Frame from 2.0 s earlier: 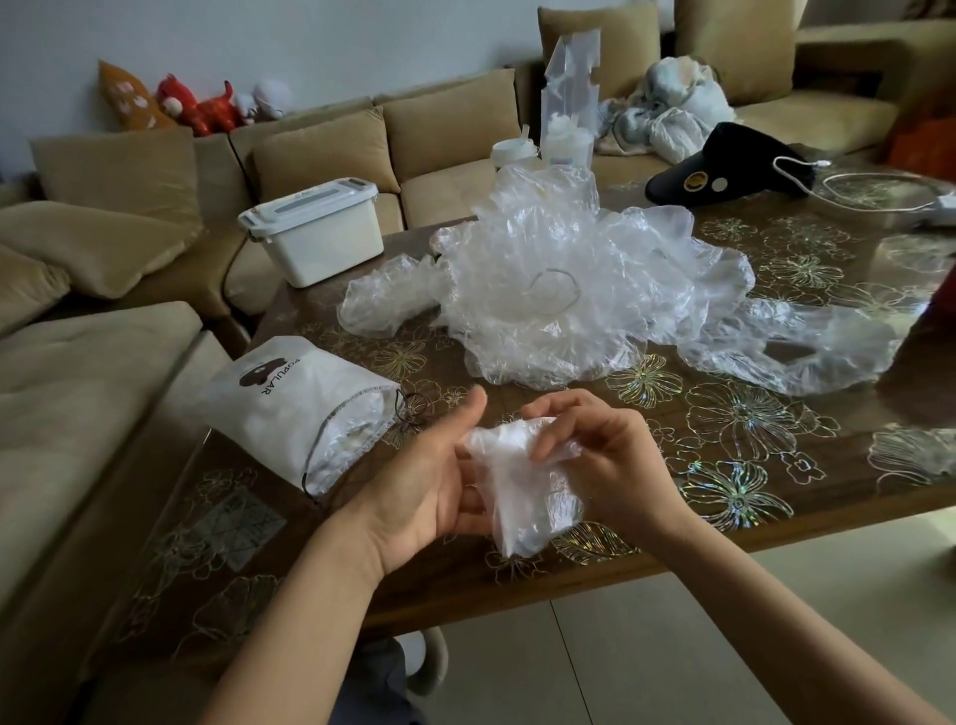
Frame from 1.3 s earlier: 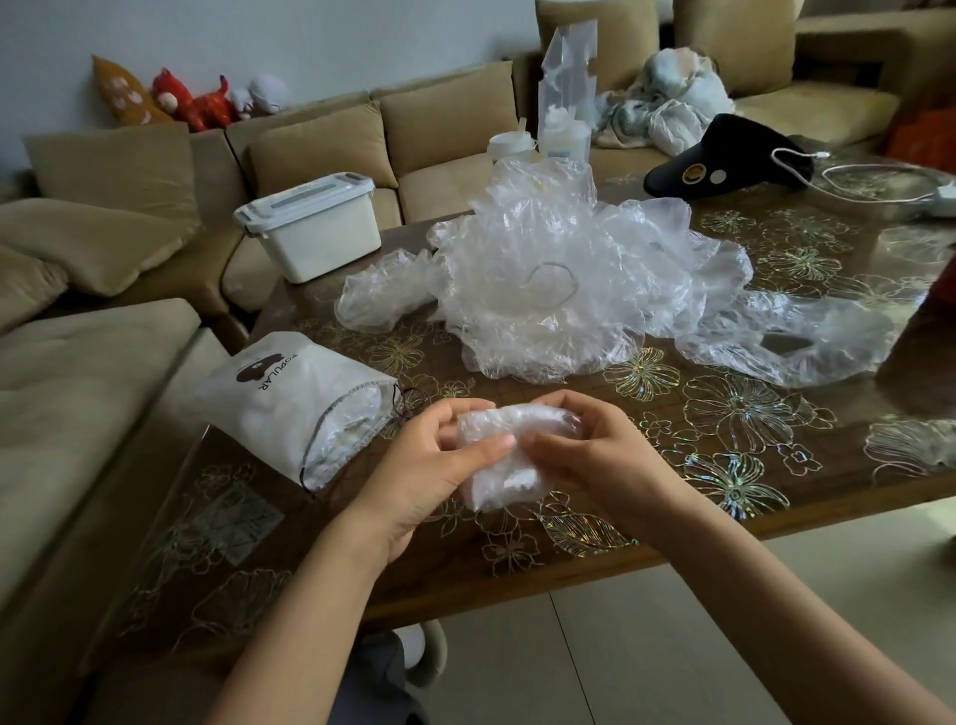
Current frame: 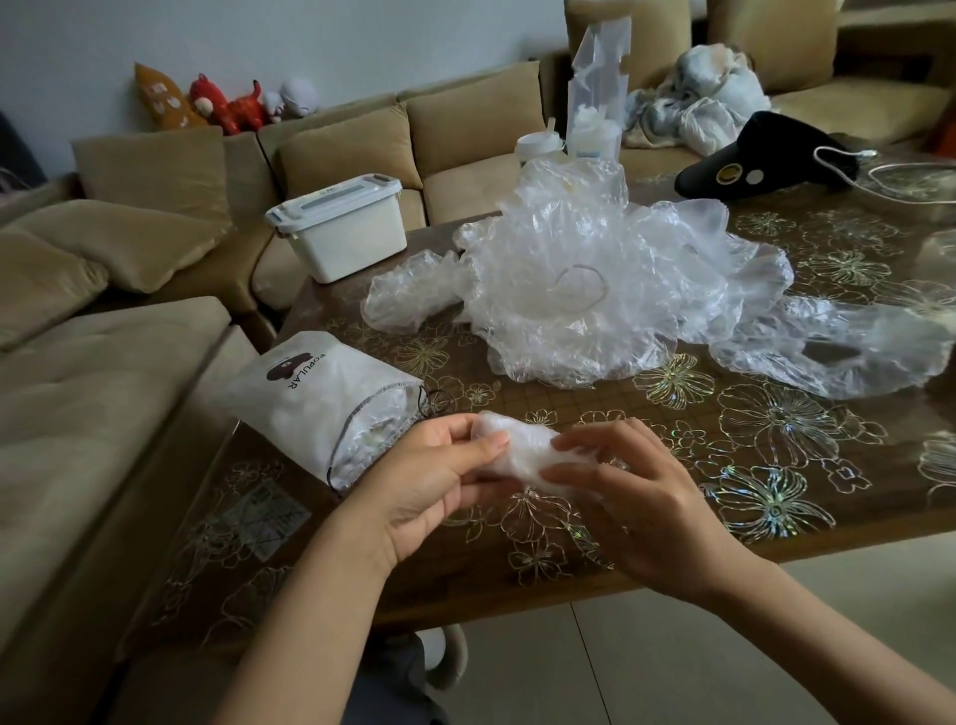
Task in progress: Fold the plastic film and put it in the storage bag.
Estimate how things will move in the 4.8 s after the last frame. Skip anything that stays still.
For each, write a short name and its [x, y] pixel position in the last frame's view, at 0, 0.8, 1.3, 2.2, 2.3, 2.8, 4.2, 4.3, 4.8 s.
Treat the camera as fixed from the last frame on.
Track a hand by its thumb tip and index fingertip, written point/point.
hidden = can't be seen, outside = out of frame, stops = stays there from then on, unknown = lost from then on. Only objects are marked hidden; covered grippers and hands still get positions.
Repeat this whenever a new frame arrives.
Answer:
clear plastic film cover: [526, 453] [457, 437] [355, 407] hidden hidden hidden hidden hidden hidden
clear plastic film cover: [577, 305] [577, 305] [577, 305] [577, 305] [577, 305] [576, 331] [514, 494] [518, 485] [510, 494]
white drawstring storage bag with bear print: [326, 407] [326, 407] [291, 387] [308, 408] [316, 410] stops
left hand: [513, 441]/[524, 431] [386, 444]/[379, 405] [334, 422]/[330, 362] [411, 425]/[392, 411] [450, 415]/[441, 395] [479, 427]/[483, 404] [500, 518]/[446, 434] [490, 518]/[440, 432] [491, 596]/[493, 484]
right hand: [570, 482]/[545, 466] [463, 441]/[471, 418] [334, 425]/[341, 433] [541, 386]/[534, 357] [554, 383]/[540, 359] [591, 358]/[586, 358] [572, 514]/[566, 420] [591, 506]/[586, 409] [565, 565]/[552, 505]

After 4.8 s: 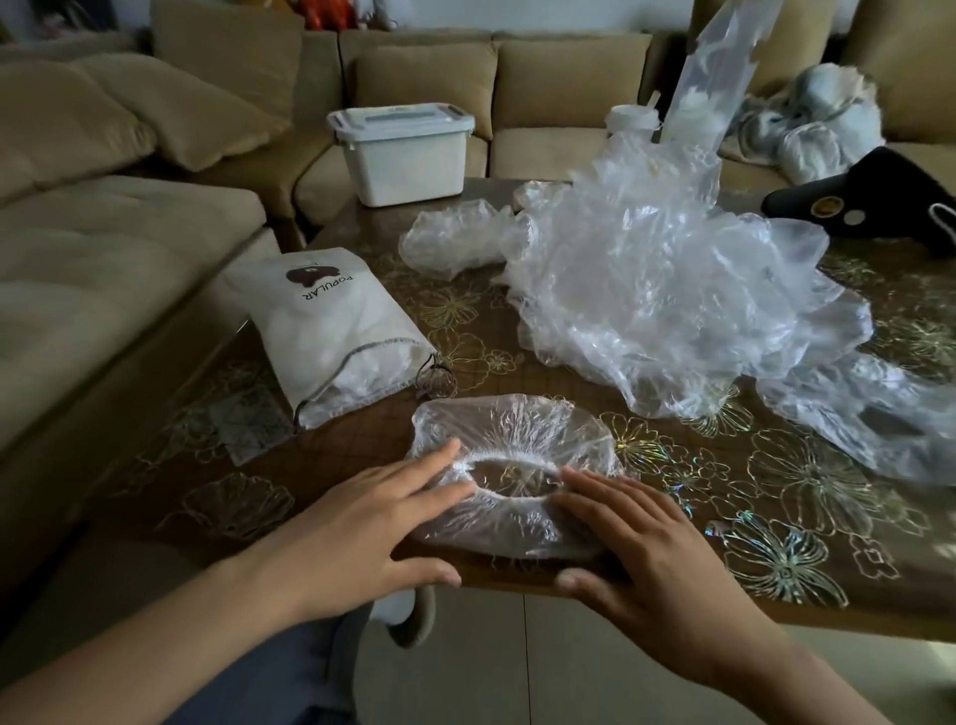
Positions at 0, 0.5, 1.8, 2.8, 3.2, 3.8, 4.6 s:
clear plastic film cover: [511, 475] [510, 464] [504, 454] [510, 456] [469, 456] [473, 433] [499, 426]
left hand: [463, 575]/[494, 460] [437, 482]/[449, 492] [509, 431]/[510, 369] [446, 452]/[444, 452] [493, 412]/[478, 346] [476, 334]/[477, 352] [480, 382]/[465, 354]
right hand: [548, 566]/[548, 499] [565, 545]/[552, 492] [520, 430]/[510, 385] [570, 457]/[583, 453] [523, 388]/[507, 351] [470, 370]/[491, 377] [499, 337]/[455, 321]

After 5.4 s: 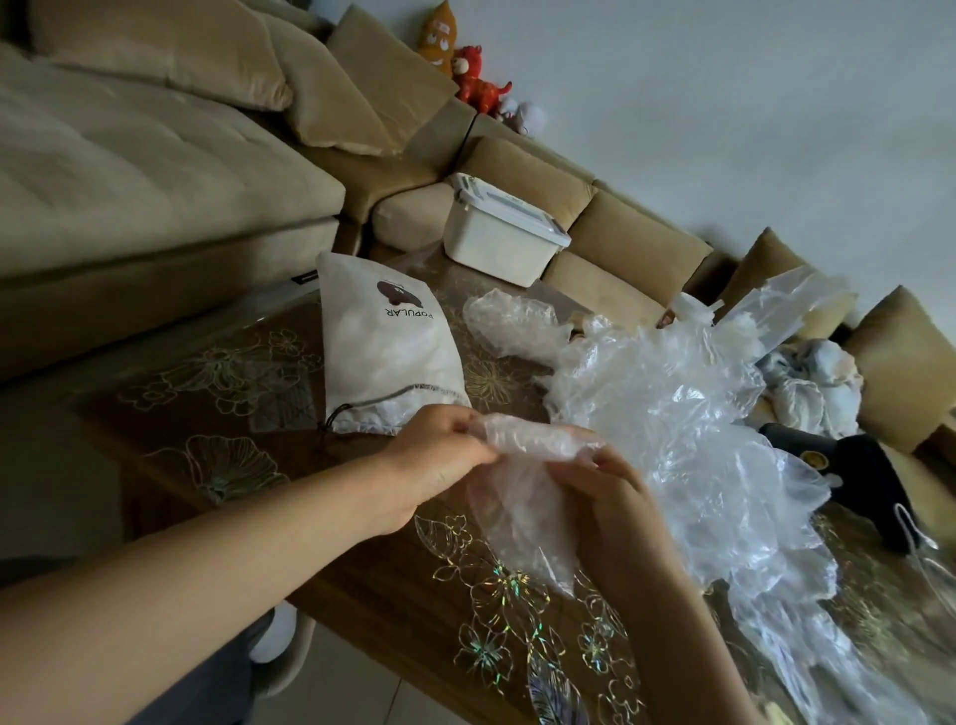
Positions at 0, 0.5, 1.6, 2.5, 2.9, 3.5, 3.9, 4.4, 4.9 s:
clear plastic film cover: [526, 490] [527, 476] [491, 468] [453, 459] [403, 453] hidden hidden hidden hidden
white drawstring storage bag with bear print: [388, 348] [388, 348] [388, 348] [390, 339] [390, 341] [380, 331] [397, 330] stops
left hand: [500, 445]/[513, 440] [562, 465]/[540, 454] [480, 388]/[506, 449] [373, 434]/[388, 413] [357, 391]/[391, 344] [384, 412]/[420, 369] [408, 449]/[415, 396] [519, 461]/[526, 456] [504, 513]/[514, 510]
right hand: [538, 472]/[541, 455] [540, 463]/[537, 456] [509, 488]/[514, 484] [467, 462]/[471, 451] [405, 446]/[413, 436] [414, 382]/[401, 377] [551, 484]/[549, 461] [611, 524]/[616, 527] [511, 601]/[505, 577]

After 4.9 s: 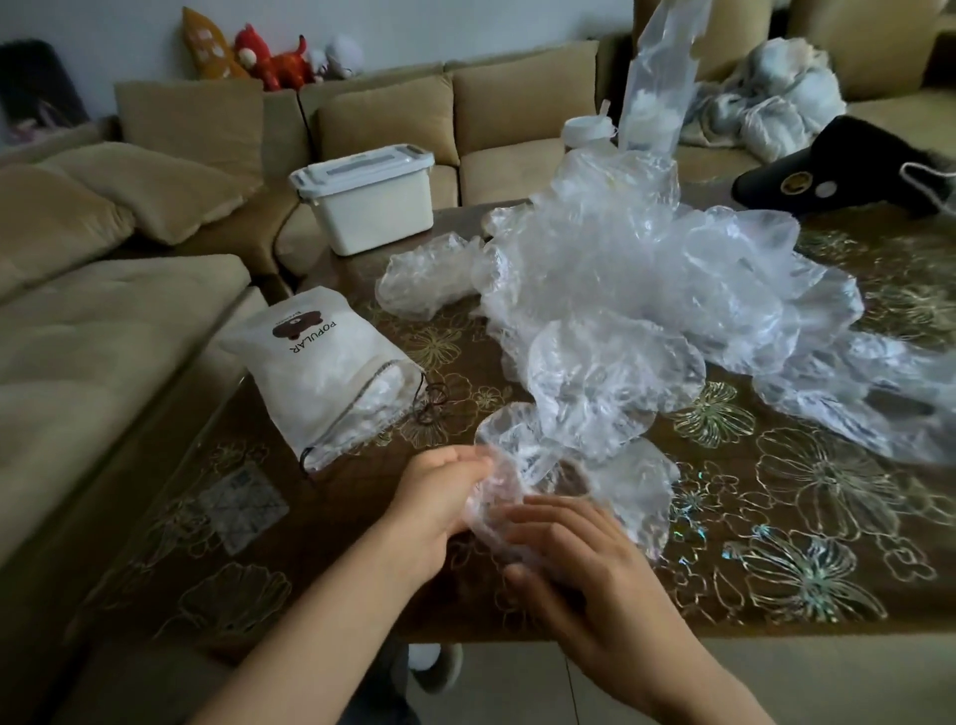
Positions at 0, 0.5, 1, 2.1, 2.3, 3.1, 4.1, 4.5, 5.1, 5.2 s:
clear plastic film cover: [568, 478] [516, 475] [482, 442] [365, 452] [402, 445] [491, 528] [480, 543] [471, 524] [537, 533] [546, 545]
clear plastic film cover: [612, 378] [633, 356] [678, 405] [647, 398] stops
left hand: [489, 467]/[498, 458] [438, 429]/[443, 464] [412, 401]/[426, 395] [296, 375]/[319, 369] [319, 407]/[342, 393] [478, 495]/[482, 432] [431, 625]/[446, 572] [399, 584]/[419, 571] [484, 582]/[494, 532] [481, 593]/[498, 547]
right hand: [505, 558]/[496, 537] [600, 387]/[611, 389] [658, 422]/[635, 405] [393, 465]/[392, 482] [487, 453]/[498, 447] [504, 516]/[479, 474] [501, 647]/[488, 496] [549, 544]/[517, 525] [616, 589]/[596, 554] [628, 590]/[599, 554]

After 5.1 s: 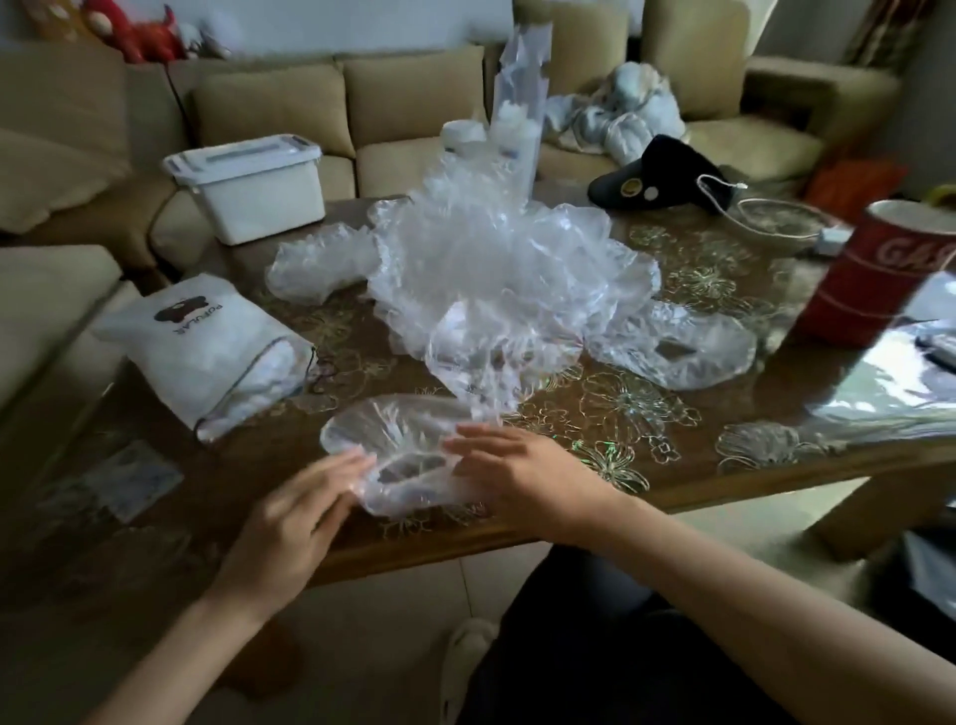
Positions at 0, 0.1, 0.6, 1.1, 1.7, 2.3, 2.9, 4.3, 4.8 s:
clear plastic film cover: [406, 453] [414, 462] [408, 433] [408, 427] [396, 445] [407, 452] [388, 462] [457, 418] [440, 440]
left hand: [361, 489]/[373, 458] [360, 500]/[377, 470] [339, 412]/[339, 444] [333, 393]/[347, 403] [360, 401]/[360, 381] [365, 432]/[349, 421] [353, 456]/[351, 434] [434, 339]/[432, 341] [452, 361]/[439, 367]
right hand: [467, 486]/[455, 466] [477, 486]/[458, 466] [458, 401]/[477, 420] [499, 404]/[494, 388] [374, 482]/[398, 414] [432, 491]/[447, 413] [414, 420]/[416, 398] [442, 399]/[476, 399] [441, 405]/[444, 395]

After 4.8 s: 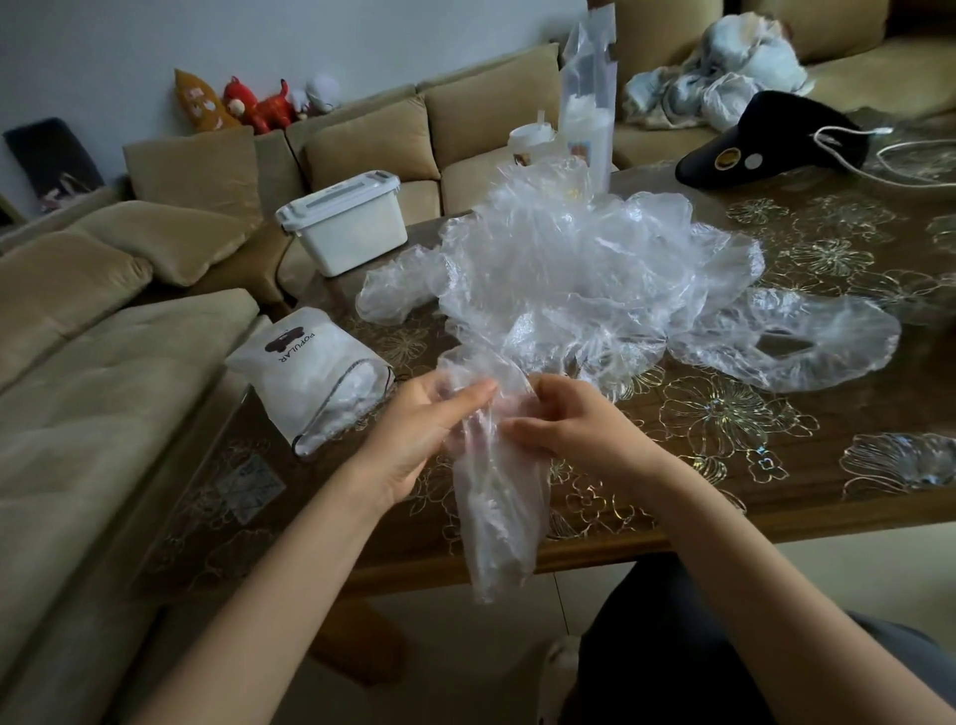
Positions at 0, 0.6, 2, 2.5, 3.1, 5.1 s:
clear plastic film cover: [496, 463] [516, 460] [471, 462] [474, 471] [342, 422] hidden
left hand: [501, 384]/[492, 389] [464, 370]/[517, 394] [474, 452]/[470, 420] [471, 457]/[467, 433] [309, 435]/[305, 412] [359, 420]/[328, 383]
right hand: [495, 428]/[502, 416] [542, 403]/[519, 406] [491, 415]/[479, 396] [485, 464]/[469, 450] [359, 392]/[335, 389] [351, 401]/[339, 397]

